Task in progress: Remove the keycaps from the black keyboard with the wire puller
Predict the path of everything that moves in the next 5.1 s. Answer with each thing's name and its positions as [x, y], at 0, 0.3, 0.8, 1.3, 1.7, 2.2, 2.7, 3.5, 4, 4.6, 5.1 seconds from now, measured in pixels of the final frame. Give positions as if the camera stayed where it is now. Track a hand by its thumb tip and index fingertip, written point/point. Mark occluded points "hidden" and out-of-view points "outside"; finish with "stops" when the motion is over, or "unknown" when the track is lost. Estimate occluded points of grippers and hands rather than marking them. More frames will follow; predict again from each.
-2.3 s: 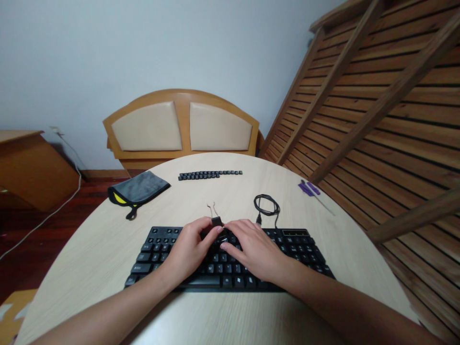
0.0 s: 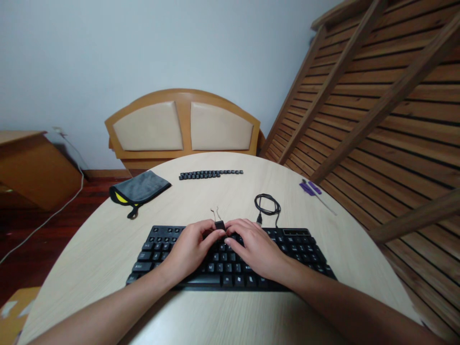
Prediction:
wire keycap puller with black grip: [219, 225] [219, 224] [216, 219] [216, 219] [215, 219] [213, 217] [213, 216] [214, 217] [215, 217] [217, 220] [219, 222]
black wired keyboard: [231, 257] [231, 257] [231, 257] [231, 257] [231, 257] [231, 257] [231, 257] [231, 257] [231, 257] [232, 258] [221, 258]
small black keycap: hidden hidden [225, 235] [225, 237] [223, 238] [225, 196] [225, 165] [223, 174] stops
left hand: [224, 231]/[223, 241] [223, 230]/[222, 239] [222, 225]/[221, 235] [222, 226]/[221, 235] [223, 225]/[220, 237] [221, 222]/[218, 231] [222, 222]/[219, 230] [222, 221]/[219, 231] [222, 223]/[220, 233] [223, 226]/[222, 237] [222, 228]/[220, 237]
right hand: [227, 239]/[226, 239] [227, 239]/[226, 239] [224, 242]/[226, 236] [226, 246]/[223, 232] [222, 243]/[220, 239] [226, 202]/[225, 197] [226, 168]/[224, 162] [226, 176]/[222, 173] [227, 193]/[223, 183] [243, 262]/[233, 229] [228, 265]/[223, 233]

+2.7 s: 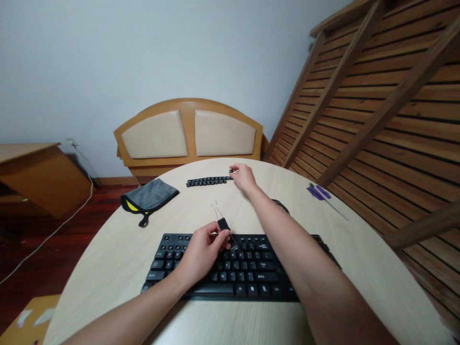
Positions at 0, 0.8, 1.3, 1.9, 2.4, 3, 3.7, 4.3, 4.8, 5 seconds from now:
wire keycap puller with black grip: [223, 224] [223, 225] [225, 225] [227, 228] [228, 230] [232, 239] [228, 229] [224, 224] stops
black wired keyboard: [243, 265] [243, 265] [243, 265] [244, 267] [234, 268] stops
small black keycap: [231, 172] [230, 180] stops
left hand: [232, 230]/[229, 238] [232, 229]/[229, 239] [232, 231]/[230, 241] [233, 234]/[232, 245] [232, 236]/[231, 246] [235, 246]/[228, 255] [231, 236]/[228, 246] [230, 232]/[229, 241] [231, 231]/[231, 236] [231, 232]/[231, 237]
right hand: [232, 174]/[230, 169] [232, 182]/[228, 179] [234, 200]/[230, 189] [255, 272]/[243, 236] [239, 274]/[233, 241] [240, 273]/[235, 246] [233, 253]/[234, 248] [233, 248]/[234, 246] [234, 244]/[233, 236] [234, 245]/[233, 235]

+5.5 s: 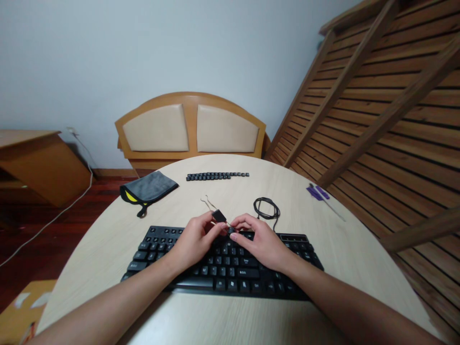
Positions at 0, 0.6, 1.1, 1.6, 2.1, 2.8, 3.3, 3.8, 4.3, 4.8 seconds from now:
small black keycap: [231, 231] [231, 237] [229, 238] [230, 236] [240, 184] [234, 176] stops
left hand: [227, 224]/[226, 229] [229, 229]/[230, 234] [228, 226]/[230, 232] [225, 223]/[222, 233] [225, 223]/[222, 232] [225, 225]/[220, 236] [225, 224]/[219, 235] [225, 225]/[222, 234] stops
right hand: [231, 235]/[230, 227] [232, 242]/[233, 229] [232, 243]/[230, 232] [230, 241]/[226, 233] [240, 188]/[237, 183] [238, 178]/[234, 175] [235, 178]/[232, 175] [234, 178]/[230, 175] [239, 201]/[236, 190] [247, 272]/[235, 231]

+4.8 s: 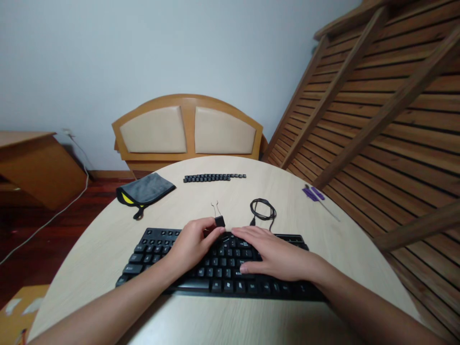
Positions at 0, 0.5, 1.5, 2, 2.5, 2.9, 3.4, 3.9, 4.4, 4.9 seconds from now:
small black keycap: hidden hidden hidden [227, 238] [226, 238] [226, 240] [237, 201] [236, 173] [234, 176] [234, 178]
right hand: [243, 273]/[232, 232] [232, 271]/[227, 241] [227, 247]/[227, 243] [225, 242]/[226, 240] [226, 247]/[226, 231] [225, 245]/[224, 241] [236, 205]/[236, 201] [235, 168]/[234, 169] [235, 179]/[234, 176] [234, 181]/[232, 177]

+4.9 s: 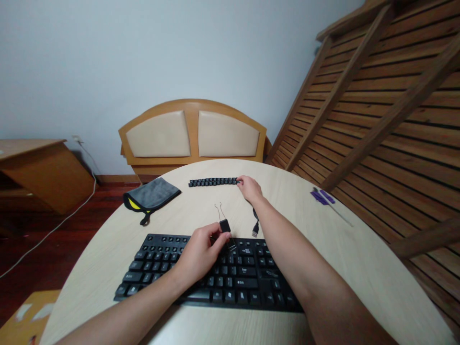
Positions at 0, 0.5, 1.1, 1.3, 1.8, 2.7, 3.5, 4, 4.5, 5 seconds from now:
wire keycap puller with black grip: [224, 226] [226, 227] [235, 236] [234, 235] [229, 230] [215, 234] [220, 239] [221, 237] [216, 231] [219, 231]
wide black keycap: [246, 249] [246, 249] [246, 249] [246, 249] [246, 249] [246, 249] [246, 249] [245, 251] [248, 237] [250, 183]
left hand: [230, 232]/[226, 245] [232, 234]/[227, 246] [234, 245]/[229, 251] [234, 245]/[230, 252] [235, 239]/[233, 233] [223, 223]/[224, 235] [230, 235]/[230, 244] [231, 233]/[231, 249] [226, 224]/[226, 231] [230, 231]/[229, 229]
right hand: [239, 184]/[237, 181] [239, 192]/[236, 183] [249, 285]/[241, 250] [240, 286]/[235, 252] [239, 276]/[236, 250] [241, 267]/[238, 248] [244, 263]/[237, 250] [243, 254]/[238, 251] [248, 237]/[245, 236] [249, 183]/[250, 182]

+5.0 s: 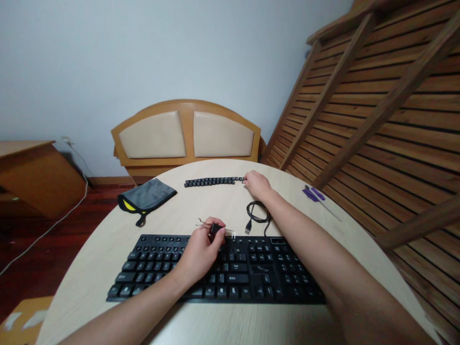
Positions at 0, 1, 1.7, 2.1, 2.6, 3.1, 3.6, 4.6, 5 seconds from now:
wire keycap puller with black grip: [215, 229] [215, 230] [219, 232] [223, 237] [223, 234] [224, 232] [225, 230] [233, 244] [231, 237]
black wired keyboard: [216, 267] [216, 267] [216, 267] [213, 268] [199, 274] stops
left hand: [225, 228]/[225, 227] [226, 229]/[226, 228] [229, 231]/[233, 232] [231, 236]/[235, 238] [231, 239]/[229, 246] [232, 240]/[235, 240] [230, 234]/[231, 246] [237, 249]/[239, 257] [234, 242]/[230, 253]
right hand: [244, 182]/[245, 181] [239, 183]/[237, 180] [259, 244]/[251, 228] [253, 267]/[243, 237] [239, 267]/[234, 249] [240, 267]/[234, 249] [243, 266]/[237, 250] [243, 264]/[236, 250] [238, 257]/[235, 250]

